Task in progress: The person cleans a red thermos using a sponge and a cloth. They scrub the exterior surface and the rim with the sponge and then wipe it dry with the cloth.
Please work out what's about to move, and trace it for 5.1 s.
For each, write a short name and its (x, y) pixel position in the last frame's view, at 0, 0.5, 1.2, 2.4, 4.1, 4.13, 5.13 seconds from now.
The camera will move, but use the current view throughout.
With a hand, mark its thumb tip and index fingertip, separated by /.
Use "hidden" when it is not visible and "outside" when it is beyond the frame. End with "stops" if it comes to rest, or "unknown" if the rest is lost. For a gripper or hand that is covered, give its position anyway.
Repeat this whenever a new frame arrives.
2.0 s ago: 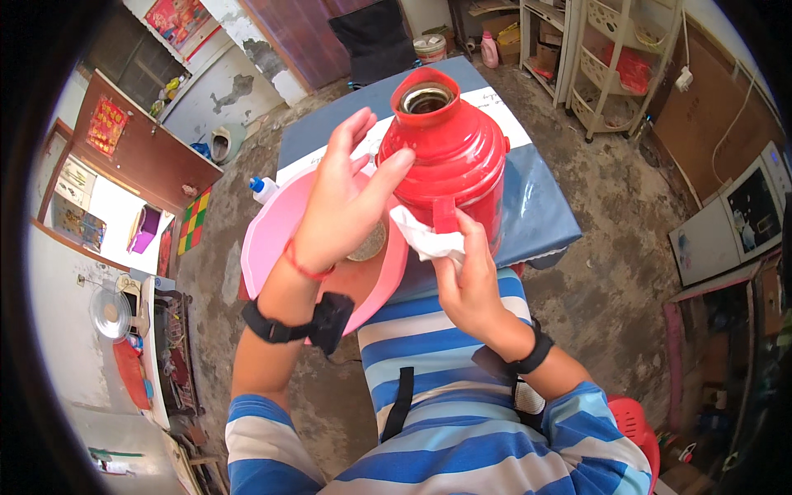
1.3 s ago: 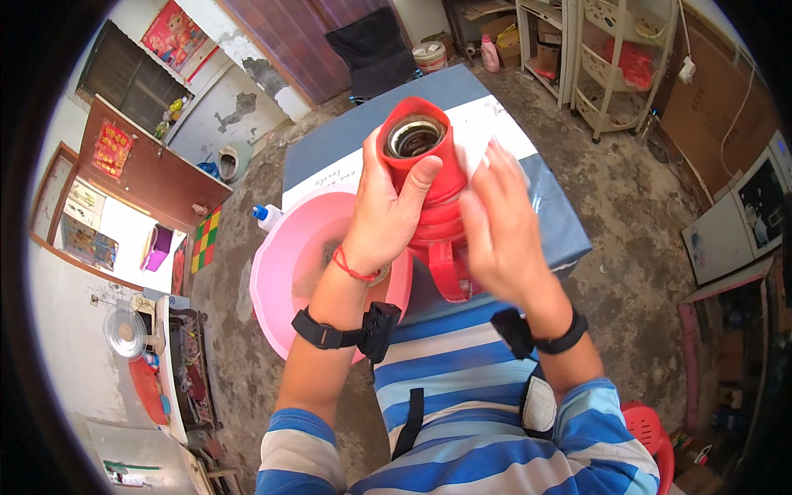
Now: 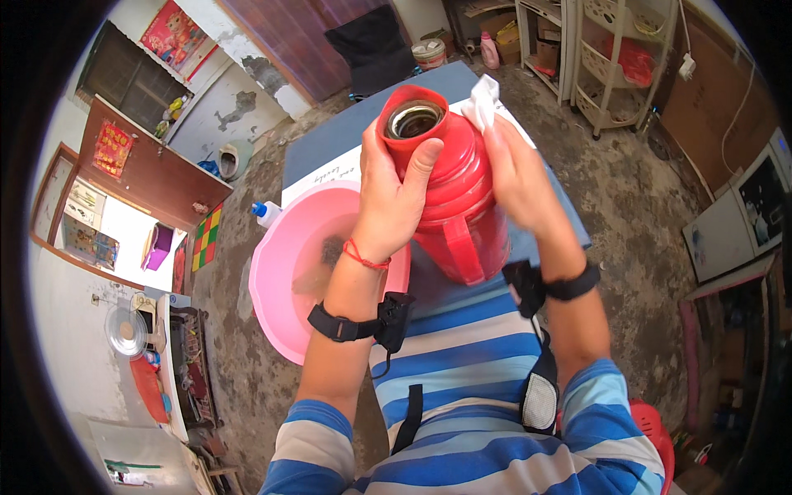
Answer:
white cloth: (484, 104) (480, 124) (486, 144) (479, 112) (489, 186) (486, 187) (476, 157)
left hand: (439, 141)/(407, 114) (437, 139)/(404, 112) (437, 139)/(402, 114) (444, 143)/(403, 114) (454, 145)/(407, 119) (455, 144)/(408, 117) (464, 140)/(406, 115)
right hand: (482, 137)/(468, 121) (472, 166)/(484, 135) (477, 181)/(481, 153) (489, 131)/(482, 132) (485, 221)/(480, 199) (485, 218)/(480, 199) (485, 190)/(482, 170)

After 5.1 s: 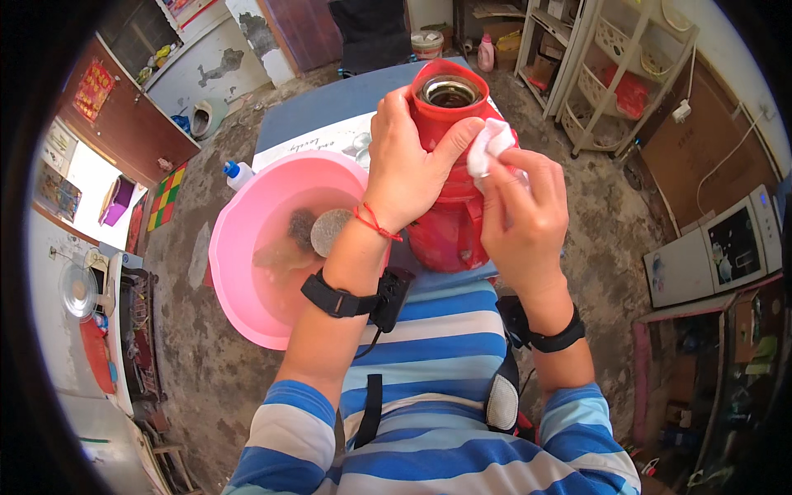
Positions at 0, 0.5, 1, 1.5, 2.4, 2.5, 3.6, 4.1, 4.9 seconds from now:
white cloth: (490, 148) (537, 190) (487, 258) (528, 200) (502, 111) (464, 136) (502, 146) (491, 137) (500, 125)
left hand: (482, 130)/(422, 93) (480, 125)/(428, 89) (463, 124)/(412, 57) (476, 119)/(412, 73) (433, 105)/(436, 92) (428, 102)/(434, 89) (432, 106)/(436, 95) (428, 102)/(433, 91) (425, 100)/(432, 89)
right hand: (492, 183)/(495, 163) (539, 201)/(532, 193) (495, 234)/(503, 212) (526, 165)/(527, 139) (437, 185)/(465, 130) (418, 216)/(420, 170) (479, 181)/(485, 161) (503, 115)/(499, 116) (491, 146)/(490, 137)

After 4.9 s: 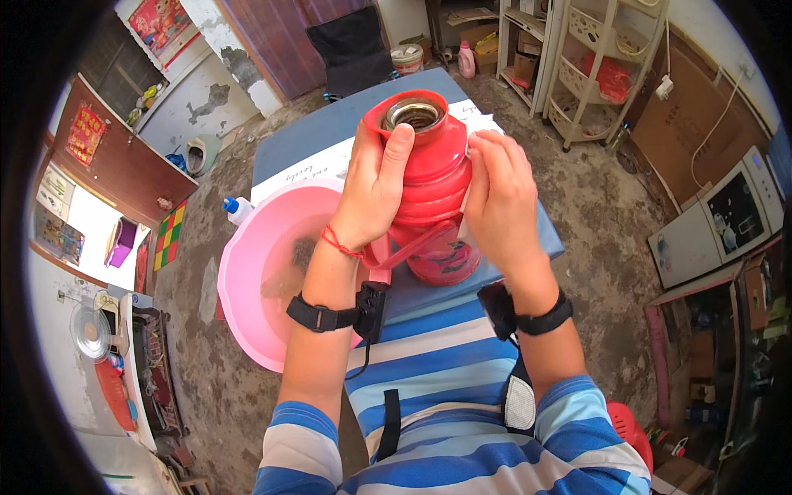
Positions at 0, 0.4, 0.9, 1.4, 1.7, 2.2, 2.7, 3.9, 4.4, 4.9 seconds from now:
white cloth: (480, 134) (470, 131) (535, 184) (498, 131) (489, 132) (511, 154) (505, 157) (515, 166) stops
right hand: (474, 156)/(472, 147) (470, 146)/(466, 135) (545, 175)/(532, 162) (495, 165)/(487, 145) (496, 151)/(485, 133) (522, 144)/(511, 126) (487, 132)/(487, 129) (489, 138)/(484, 132) (483, 130)/(477, 131) (506, 125)/(490, 124)

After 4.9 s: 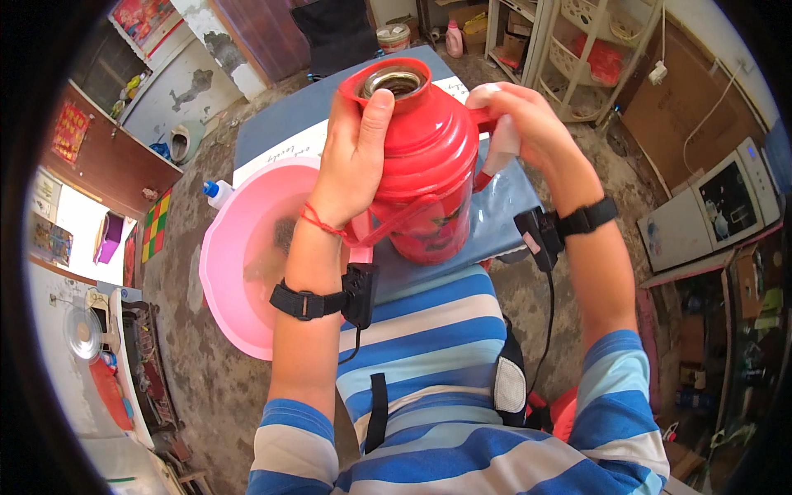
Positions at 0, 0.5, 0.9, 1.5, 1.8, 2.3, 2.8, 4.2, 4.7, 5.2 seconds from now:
red thermos: (421, 158) (419, 159) (420, 159) (418, 160) (415, 161) (406, 168) (426, 168) (438, 164) (442, 168) (422, 175)
white cloth: (500, 136) (499, 139) (499, 137) (488, 130) (467, 115) (433, 151) (480, 132) (453, 144) (515, 123) (417, 177)
left hand: (384, 86)/(401, 78) (391, 92)/(400, 84) (387, 89)/(398, 81) (382, 91)/(396, 82) (386, 90)/(397, 80) (394, 97)/(389, 67) (453, 110)/(421, 64) (390, 58)/(436, 72) (386, 62)/(443, 70) (357, 111)/(379, 97)
right hand: (494, 99)/(477, 98) (498, 110)/(489, 101) (488, 97)/(486, 94) (502, 110)/(492, 91) (460, 136)/(460, 113) (428, 175)/(428, 156) (476, 132)/(483, 122) (437, 165)/(434, 159) (502, 139)/(509, 133) (413, 158)/(417, 142)

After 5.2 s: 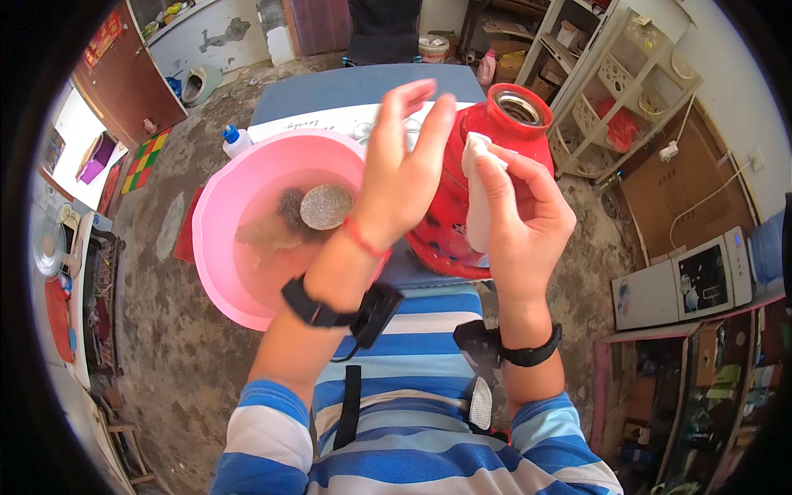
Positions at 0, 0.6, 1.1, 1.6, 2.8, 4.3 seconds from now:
white cloth: (478, 183) (481, 114) (490, 124) (458, 118) (448, 172) (448, 145)
left hand: (445, 107)/(452, 101) (518, 146)/(457, 92) (531, 164)/(480, 103) (478, 147)/(451, 118) (444, 127)/(426, 112) (448, 141)/(445, 129)
right hand: (480, 165)/(486, 153) (538, 148)/(546, 117) stops

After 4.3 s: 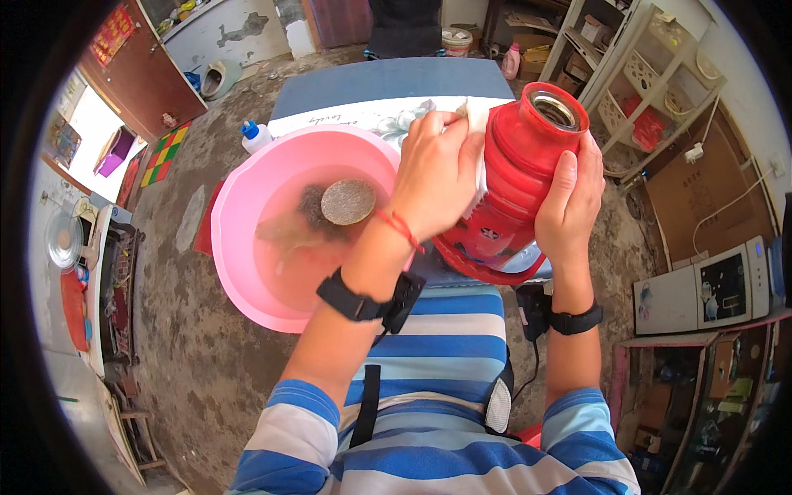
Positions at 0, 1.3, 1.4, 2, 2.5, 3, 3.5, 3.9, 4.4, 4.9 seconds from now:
red thermos: (510, 182) (524, 184) (524, 184) (526, 178) (525, 179) (525, 178) (523, 181) (516, 182) (514, 187) (518, 181)
white cloth: (475, 146) (600, 242) (601, 230) (529, 181) (585, 161) (591, 174) (590, 160) (587, 193) (570, 207) (532, 179)
left hand: (476, 141)/(472, 129) (517, 197)/(508, 160) (521, 181)/(505, 137) (554, 137)/(547, 85) (563, 140)/(546, 87) (561, 137)/(544, 82) (561, 137)/(543, 83) (560, 136)/(547, 81) (580, 144)/(552, 83) (569, 140)/(549, 84)
right hand: (566, 155)/(579, 122) (627, 238)/(628, 218) (613, 231)/(615, 211) (527, 215)/(534, 200) (574, 189)/(577, 182) (565, 209)/(574, 186) (575, 192)/(577, 178) (569, 215)/(568, 202) (545, 222)/(546, 209) (491, 213)/(496, 186)

